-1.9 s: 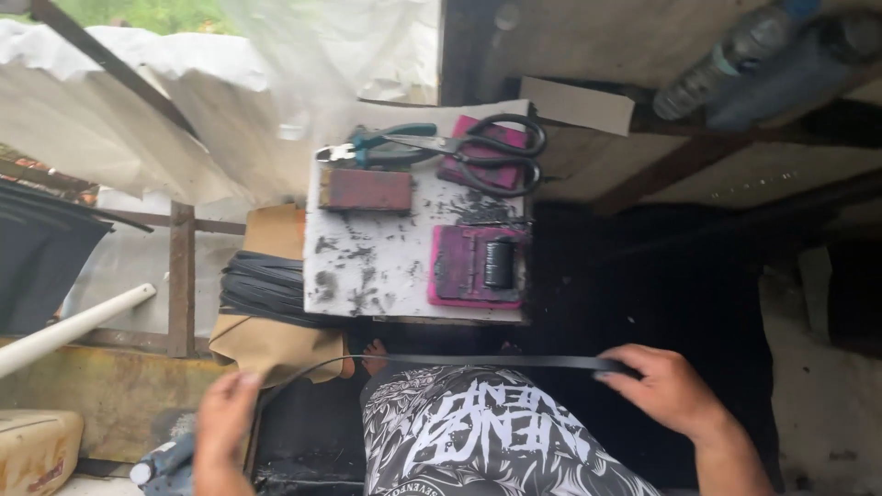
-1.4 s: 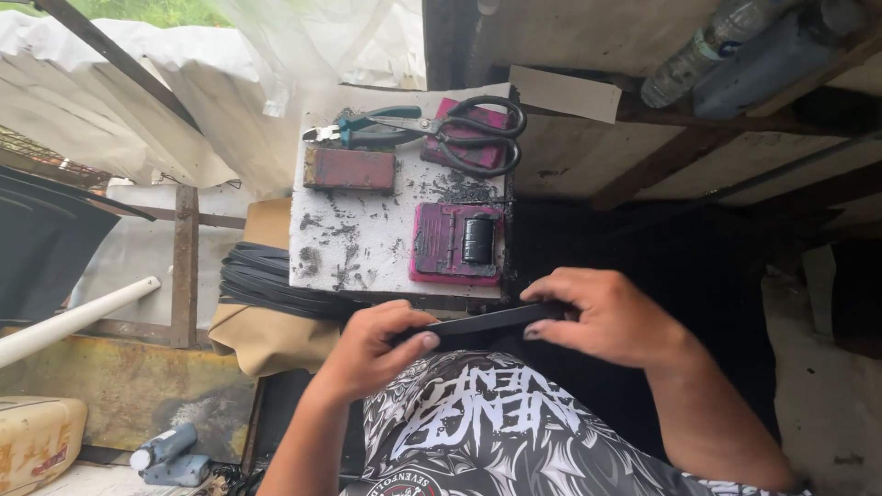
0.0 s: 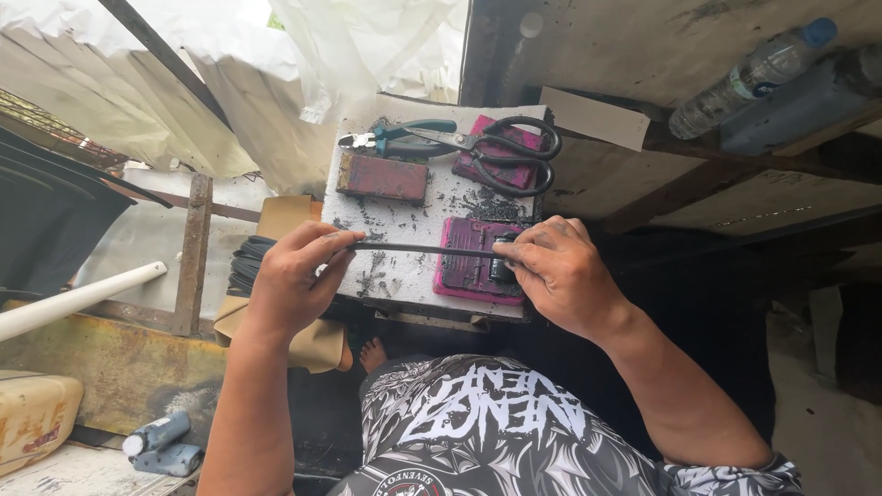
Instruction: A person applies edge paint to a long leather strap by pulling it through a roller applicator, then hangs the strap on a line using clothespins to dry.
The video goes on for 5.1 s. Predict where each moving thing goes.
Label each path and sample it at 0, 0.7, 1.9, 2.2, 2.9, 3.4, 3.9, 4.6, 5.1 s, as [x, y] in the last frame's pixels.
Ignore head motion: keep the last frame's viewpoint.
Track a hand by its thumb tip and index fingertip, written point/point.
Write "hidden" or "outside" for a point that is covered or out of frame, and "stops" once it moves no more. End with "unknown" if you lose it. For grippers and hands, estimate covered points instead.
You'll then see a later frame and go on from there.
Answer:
long black leather strap: [413, 248] [410, 252] [538, 272] [554, 276] [505, 268] [420, 260] [455, 260] [548, 279] [560, 296]
left hand: [352, 249]/[363, 239] [348, 245]/[350, 241] [479, 260]/[484, 263] [506, 267]/[509, 267] [472, 269]/[482, 261] [340, 256]/[344, 248] [384, 247]/[388, 248] [495, 259]/[491, 269] [513, 280]/[511, 276]
right hand: [511, 258]/[500, 256] [502, 261]/[496, 266] [639, 291]/[625, 292] [662, 297]/[649, 294] [548, 275]/[535, 273] [519, 274]/[504, 271] [559, 276]/[542, 276] [663, 292]/[644, 297] [662, 311]/[645, 298]

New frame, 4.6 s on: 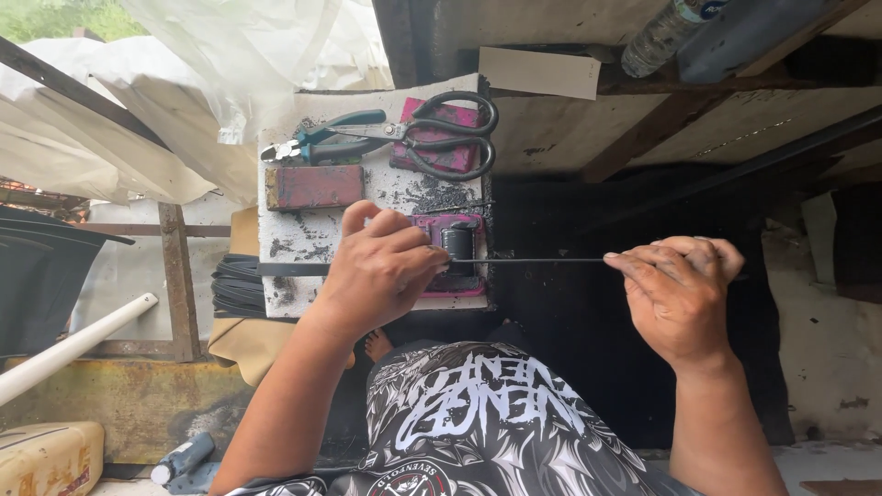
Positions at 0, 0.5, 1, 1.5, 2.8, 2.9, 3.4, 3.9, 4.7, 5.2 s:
long black leather strap: [503, 260] [520, 275] [508, 285] [361, 264] [467, 263] [484, 261] [547, 260] [519, 274] [461, 280] [374, 257]
left hand: [441, 252]/[439, 263] [463, 271]/[460, 268] [484, 281]/[486, 272] [247, 282]/[241, 266] [355, 256]/[345, 267] [376, 257]/[361, 265] [445, 257]/[438, 262] [430, 279]/[429, 270] [430, 273]/[429, 267] [311, 268]/[309, 249]
right hand: [627, 251]/[607, 261] [632, 268]/[612, 259] [555, 281]/[529, 274] [505, 254]/[477, 254] [604, 251]/[586, 259] [623, 257]/[604, 259] [688, 260]/[674, 256] [626, 263]/[608, 256] [506, 278]/[482, 272] [480, 256]/[456, 252]

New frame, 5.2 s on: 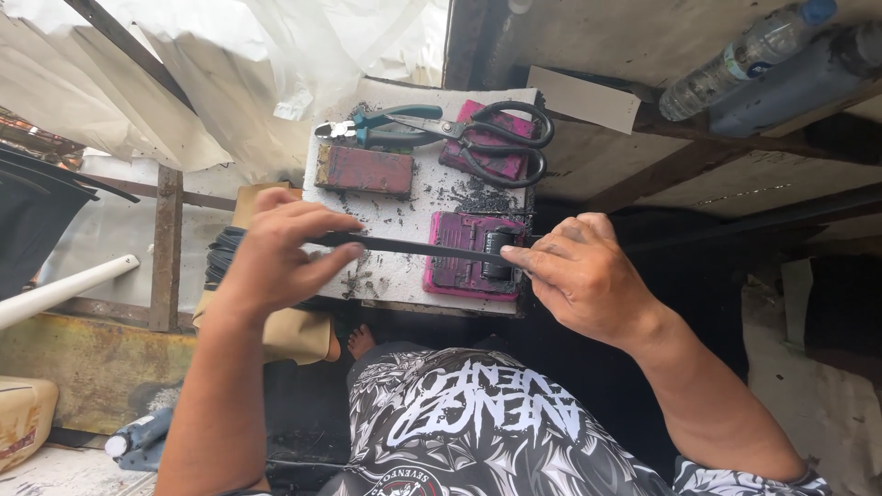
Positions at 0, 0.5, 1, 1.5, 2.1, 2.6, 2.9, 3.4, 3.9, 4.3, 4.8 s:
long black leather strap: [427, 249] [406, 252] [467, 259] [531, 268] [475, 256] [411, 252] [424, 255] [509, 264] [567, 272] stops
left hand: [361, 251]/[363, 232] [328, 242]/[330, 239] [385, 246]/[389, 246] [451, 253]/[447, 257] [389, 242]/[394, 244] [319, 242]/[328, 242] [335, 245]/[343, 245] [422, 249]/[426, 251] [495, 257]/[485, 268] [506, 265]/[502, 262] [524, 265]/[524, 257]
right hand: [532, 265]/[509, 257] [516, 264]/[489, 261] [574, 272]/[551, 272] [636, 281]/[612, 281] [589, 274]/[567, 274] [521, 265]/[495, 262] [533, 267]/[507, 264] [611, 280]/[590, 277] [664, 288]/[646, 280] [662, 292]/[650, 278] [644, 286]/[613, 282]

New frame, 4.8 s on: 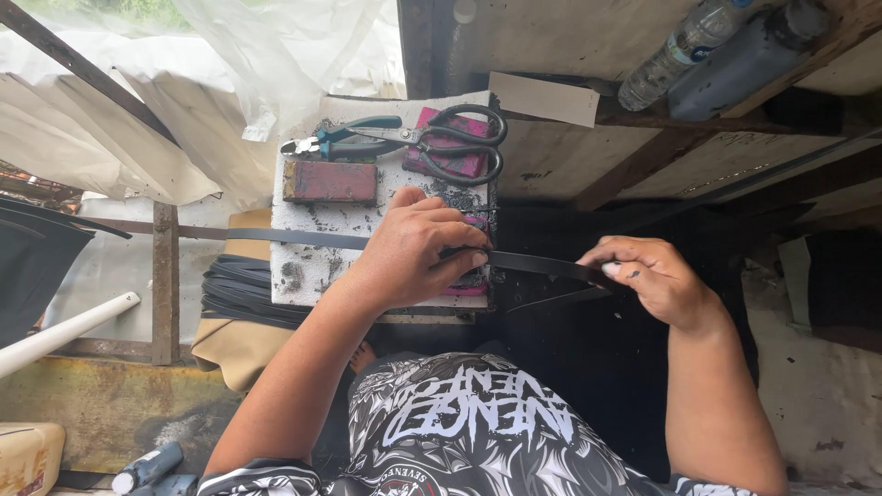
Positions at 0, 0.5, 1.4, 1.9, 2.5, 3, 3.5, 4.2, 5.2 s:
long black leather strap: [535, 263] [485, 264] [419, 256] [488, 258] [525, 261] [527, 268] [489, 259] [419, 251] [523, 259]
left hand: [484, 254]/[484, 247] [459, 264]/[463, 249] [352, 249]/[353, 249] [418, 252]/[412, 255] [460, 254]/[450, 254] [467, 256]/[465, 250] [448, 252]/[451, 243] [356, 246]/[359, 247] [457, 258]/[452, 256]
right hand: [608, 266]/[579, 266] [523, 265]/[498, 259] [507, 258]/[484, 259] [573, 258]/[554, 259] [606, 267]/[591, 257] [595, 263]/[562, 254] [528, 260]/[508, 258] [496, 251]/[475, 250] [594, 265]/[575, 260]

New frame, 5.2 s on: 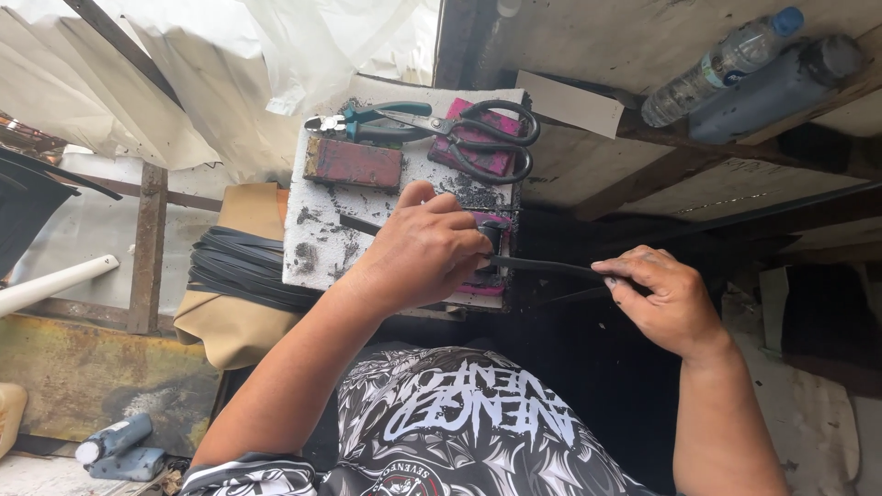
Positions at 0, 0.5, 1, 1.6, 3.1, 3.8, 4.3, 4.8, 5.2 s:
long black leather strap: [547, 266] [549, 275] [515, 258] [434, 242] [586, 275] [635, 276] [671, 297] [712, 250] [709, 240]
left hand: [482, 258]/[477, 256] [495, 258]/[493, 254] [461, 249]/[467, 240] [341, 234]/[347, 227] [491, 248]/[487, 259] [522, 265]/[524, 263] [531, 274]/[538, 274] [556, 277]/[554, 276] [544, 274]/[547, 276]
right hand: [614, 279]/[597, 271] [605, 273]/[576, 265] [559, 267]/[535, 259] [531, 258]/[515, 256] [676, 295]/[654, 289] [712, 313]/[709, 291] [778, 323]/[757, 310] [777, 280]/[774, 261] [762, 269]/[753, 252]

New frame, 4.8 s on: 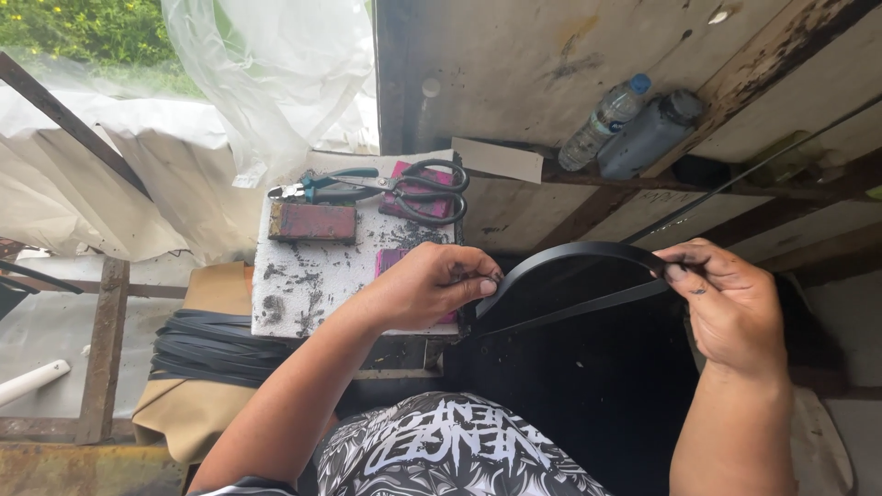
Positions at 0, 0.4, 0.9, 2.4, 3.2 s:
long black leather strap: [613, 249] [609, 242] [608, 248] [539, 231] [513, 237]
left hand: [496, 287]/[496, 289] [487, 287]/[491, 290] [481, 275]/[489, 277] [444, 124]/[424, 130] [384, 126]/[386, 157]
right hand: [672, 269]/[665, 254] [657, 261]/[647, 249] [654, 270]/[644, 259] [602, 284]/[581, 276] [573, 282]/[556, 272]

